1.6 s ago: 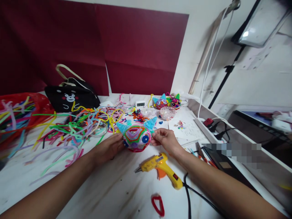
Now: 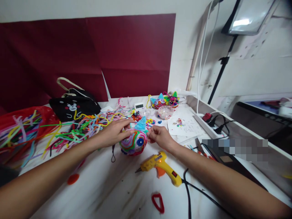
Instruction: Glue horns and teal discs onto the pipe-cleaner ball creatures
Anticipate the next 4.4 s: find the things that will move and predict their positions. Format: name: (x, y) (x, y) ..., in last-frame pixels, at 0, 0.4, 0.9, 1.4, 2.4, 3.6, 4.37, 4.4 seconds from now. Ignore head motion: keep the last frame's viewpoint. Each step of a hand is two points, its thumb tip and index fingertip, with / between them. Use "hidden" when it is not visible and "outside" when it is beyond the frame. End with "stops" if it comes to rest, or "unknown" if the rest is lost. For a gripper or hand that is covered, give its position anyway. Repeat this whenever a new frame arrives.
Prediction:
left hand: (134, 131)/(136, 124) (140, 130)/(133, 130) (140, 131)/(130, 129) (140, 131)/(129, 130) (141, 132)/(131, 131) (140, 134)/(137, 133) stops
right hand: (146, 133)/(150, 136) (145, 133)/(149, 135) (144, 134)/(147, 135) (147, 135)/(148, 134) (146, 136)/(146, 134) (144, 138)/(145, 133) (166, 160)/(167, 160) (167, 165)/(169, 165)

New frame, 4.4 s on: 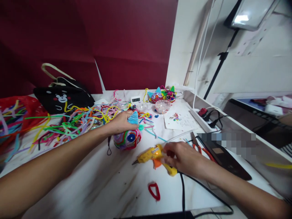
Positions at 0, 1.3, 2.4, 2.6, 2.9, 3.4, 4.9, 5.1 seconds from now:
yellow hot glue gun: (156, 155) (169, 127) (164, 127) (163, 128) (162, 129) (161, 130) stops
right hand: (163, 157)/(165, 157) (169, 138)/(175, 137) (162, 138)/(167, 133) (161, 139)/(166, 133) (161, 140)/(164, 134) (161, 141)/(161, 138) stops

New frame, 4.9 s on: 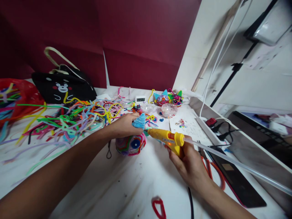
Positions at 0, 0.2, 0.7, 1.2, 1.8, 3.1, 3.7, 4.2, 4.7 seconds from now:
yellow hot glue gun: (171, 139) (171, 139) (178, 135) (174, 137) (169, 135) (170, 138) (168, 135) stops
small teal disc: (146, 133) (147, 133) (150, 151) stops
right hand: (171, 151)/(172, 147) (172, 151)/(173, 148) (176, 148)/(182, 142) (173, 150)/(177, 144) (168, 147)/(171, 139) (171, 151)/(172, 143) (167, 146)/(172, 141) (168, 149)/(171, 141) (167, 149)/(170, 141)

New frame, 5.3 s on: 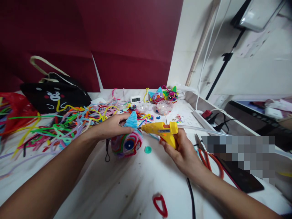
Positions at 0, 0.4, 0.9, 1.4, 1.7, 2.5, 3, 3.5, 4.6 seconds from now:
yellow hot glue gun: (164, 131) (163, 131) (163, 132) (162, 131) (162, 131) (162, 131) (162, 132) (165, 131) (161, 164)
right hand: (164, 143)/(167, 136) (163, 143)/(166, 137) (163, 144)/(166, 137) (162, 143)/(165, 136) (162, 143)/(165, 135) (162, 144)/(165, 136) (162, 144)/(165, 136) (165, 144)/(169, 137) (150, 150)/(150, 150)

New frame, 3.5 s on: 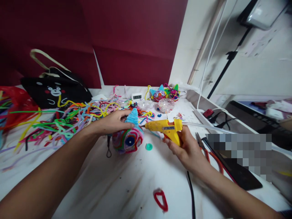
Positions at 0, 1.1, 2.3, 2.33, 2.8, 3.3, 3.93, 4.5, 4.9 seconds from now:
yellow hot glue gun: (168, 128) (164, 160) stops
small teal disc: (149, 147) (148, 147) (139, 126) stops
right hand: (166, 141)/(171, 134) (151, 147)/(151, 147) (146, 127)/(142, 124) (146, 127)/(142, 124) (145, 129)/(141, 124) (145, 130)/(142, 124) stops

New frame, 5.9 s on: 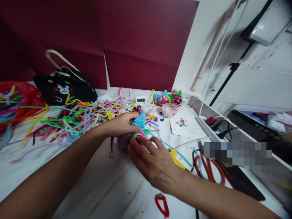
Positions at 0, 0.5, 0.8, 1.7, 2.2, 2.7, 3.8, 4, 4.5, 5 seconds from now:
multicolored pipe-cleaner ball creature with blue horns: (131, 141) (132, 141) (132, 140) (133, 141) (135, 138) (137, 137) stops
small teal disc: (146, 131) (147, 131) (147, 132) (149, 133) (152, 132) (155, 133) (157, 135) stops
left hand: (141, 129)/(136, 125) (141, 128)/(136, 125) (140, 129)/(136, 125) (140, 126)/(140, 119) (132, 114)/(131, 108) (115, 111)/(115, 109) (120, 146)/(127, 140) (121, 149)/(129, 142) (125, 151)/(133, 145) (129, 150)/(133, 145)
right hand: (138, 157)/(129, 148) (136, 158)/(128, 149) (134, 159)/(125, 147) (137, 157)/(128, 147) (142, 155)/(133, 146) (147, 156)/(138, 146) (149, 159)/(140, 148) (150, 159)/(141, 148) (152, 158)/(142, 147) (153, 157)/(143, 147)

